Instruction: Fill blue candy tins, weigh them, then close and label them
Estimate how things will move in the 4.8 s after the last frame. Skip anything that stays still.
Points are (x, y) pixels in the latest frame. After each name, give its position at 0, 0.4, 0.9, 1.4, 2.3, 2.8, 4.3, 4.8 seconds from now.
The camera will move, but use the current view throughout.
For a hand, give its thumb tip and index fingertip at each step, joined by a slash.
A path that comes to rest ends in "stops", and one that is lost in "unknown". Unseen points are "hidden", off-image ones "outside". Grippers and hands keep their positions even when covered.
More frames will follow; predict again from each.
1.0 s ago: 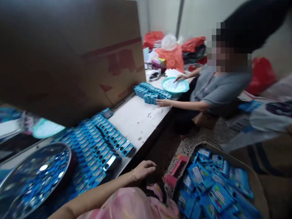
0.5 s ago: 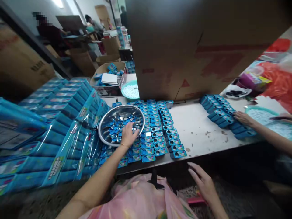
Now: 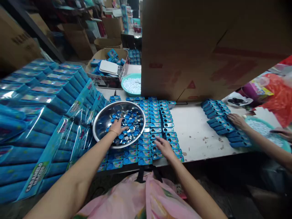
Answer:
handful of blue and silver caps: hidden (116, 124) (145, 137) (162, 152) (157, 152) (159, 144) (159, 143) (162, 144)
small round metal cap: hidden hidden hidden (189, 143) (172, 132) hidden hidden hidden
left hand: (128, 127)/(123, 120) (119, 118)/(120, 118) (144, 131)/(146, 132) (162, 146)/(163, 146) (157, 146)/(157, 146) (158, 140)/(160, 138) (160, 136)/(161, 134) (163, 136)/(163, 137)
right hand: (156, 141)/(155, 137) (165, 137)/(164, 135) (146, 151)/(140, 145) (191, 139)/(188, 140) (173, 133)/(172, 132) (171, 133)/(169, 127) (165, 129)/(164, 124) (169, 124)/(169, 122)

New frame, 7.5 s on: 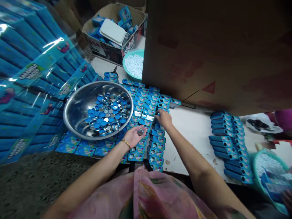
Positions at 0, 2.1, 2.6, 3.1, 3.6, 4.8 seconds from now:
handful of blue and silver caps: (141, 132) (141, 125) hidden hidden hidden hidden
left hand: (140, 125)/(143, 124) (137, 118)/(142, 120) (142, 113)/(146, 112) (117, 109)/(111, 101) (121, 109)/(121, 108) (107, 100)/(110, 101)
right hand: (151, 121)/(151, 115) (159, 104)/(161, 100) (154, 108)/(154, 108) (163, 103)/(162, 100) (167, 104)/(166, 102) (161, 99)/(162, 97)

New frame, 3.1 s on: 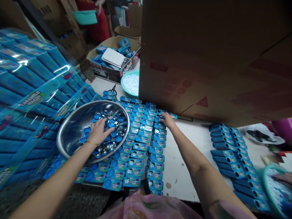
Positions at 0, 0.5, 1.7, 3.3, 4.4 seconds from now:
handful of blue and silver caps: hidden hidden (109, 131) (146, 143) (139, 141)
left hand: (115, 129)/(110, 120) (119, 128)/(119, 127) (105, 122)/(108, 123) (146, 136)/(147, 137) (140, 135)/(141, 135)
right hand: (161, 119)/(160, 117) (165, 120)/(163, 118) (158, 116)/(159, 113) (171, 114)/(171, 113) (159, 112)/(160, 109)

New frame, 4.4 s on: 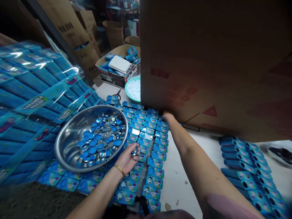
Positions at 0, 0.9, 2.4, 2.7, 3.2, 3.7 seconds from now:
handful of blue and silver caps: (135, 151) (147, 176) outside outside outside outside
left hand: (137, 145)/(137, 145) (149, 167)/(151, 167) outside outside outside outside
right hand: (161, 119)/(163, 117) (153, 167)/(147, 166) (142, 198)/(146, 184) outside outside (147, 217)/(148, 209)

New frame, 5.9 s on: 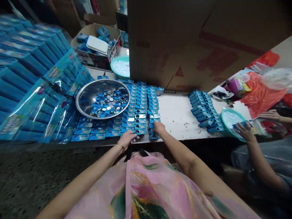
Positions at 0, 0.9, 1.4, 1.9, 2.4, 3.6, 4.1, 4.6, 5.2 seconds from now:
handful of blue and silver caps: hidden hidden hidden hidden hidden (117, 113) (129, 128) (122, 126) (120, 130)
left hand: (139, 135)/(137, 134) (134, 128)/(137, 127) (127, 130)/(133, 131) (99, 113)/(98, 109) (119, 110)/(114, 106) (113, 107)/(117, 107) (128, 123)/(132, 122) (120, 122)/(123, 122) (118, 125)/(121, 124)
right hand: (153, 131)/(154, 126) (156, 136)/(157, 130) (131, 140)/(130, 140) unknown

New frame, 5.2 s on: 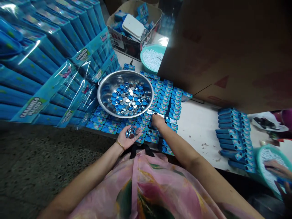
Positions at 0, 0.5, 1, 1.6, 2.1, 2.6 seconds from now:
handful of blue and silver caps: (132, 132) (136, 130) (135, 129) (137, 127) (142, 129) (127, 104)
left hand: (131, 126)/(135, 126) (137, 124)/(140, 123) (136, 124)/(140, 123) (137, 122)/(140, 121) (143, 123)/(145, 122) (132, 98)/(132, 97)
right hand: (152, 123)/(153, 117) (142, 132)/(139, 127) (155, 118)/(155, 114) (144, 126)/(142, 120) (151, 124)/(148, 122) unknown

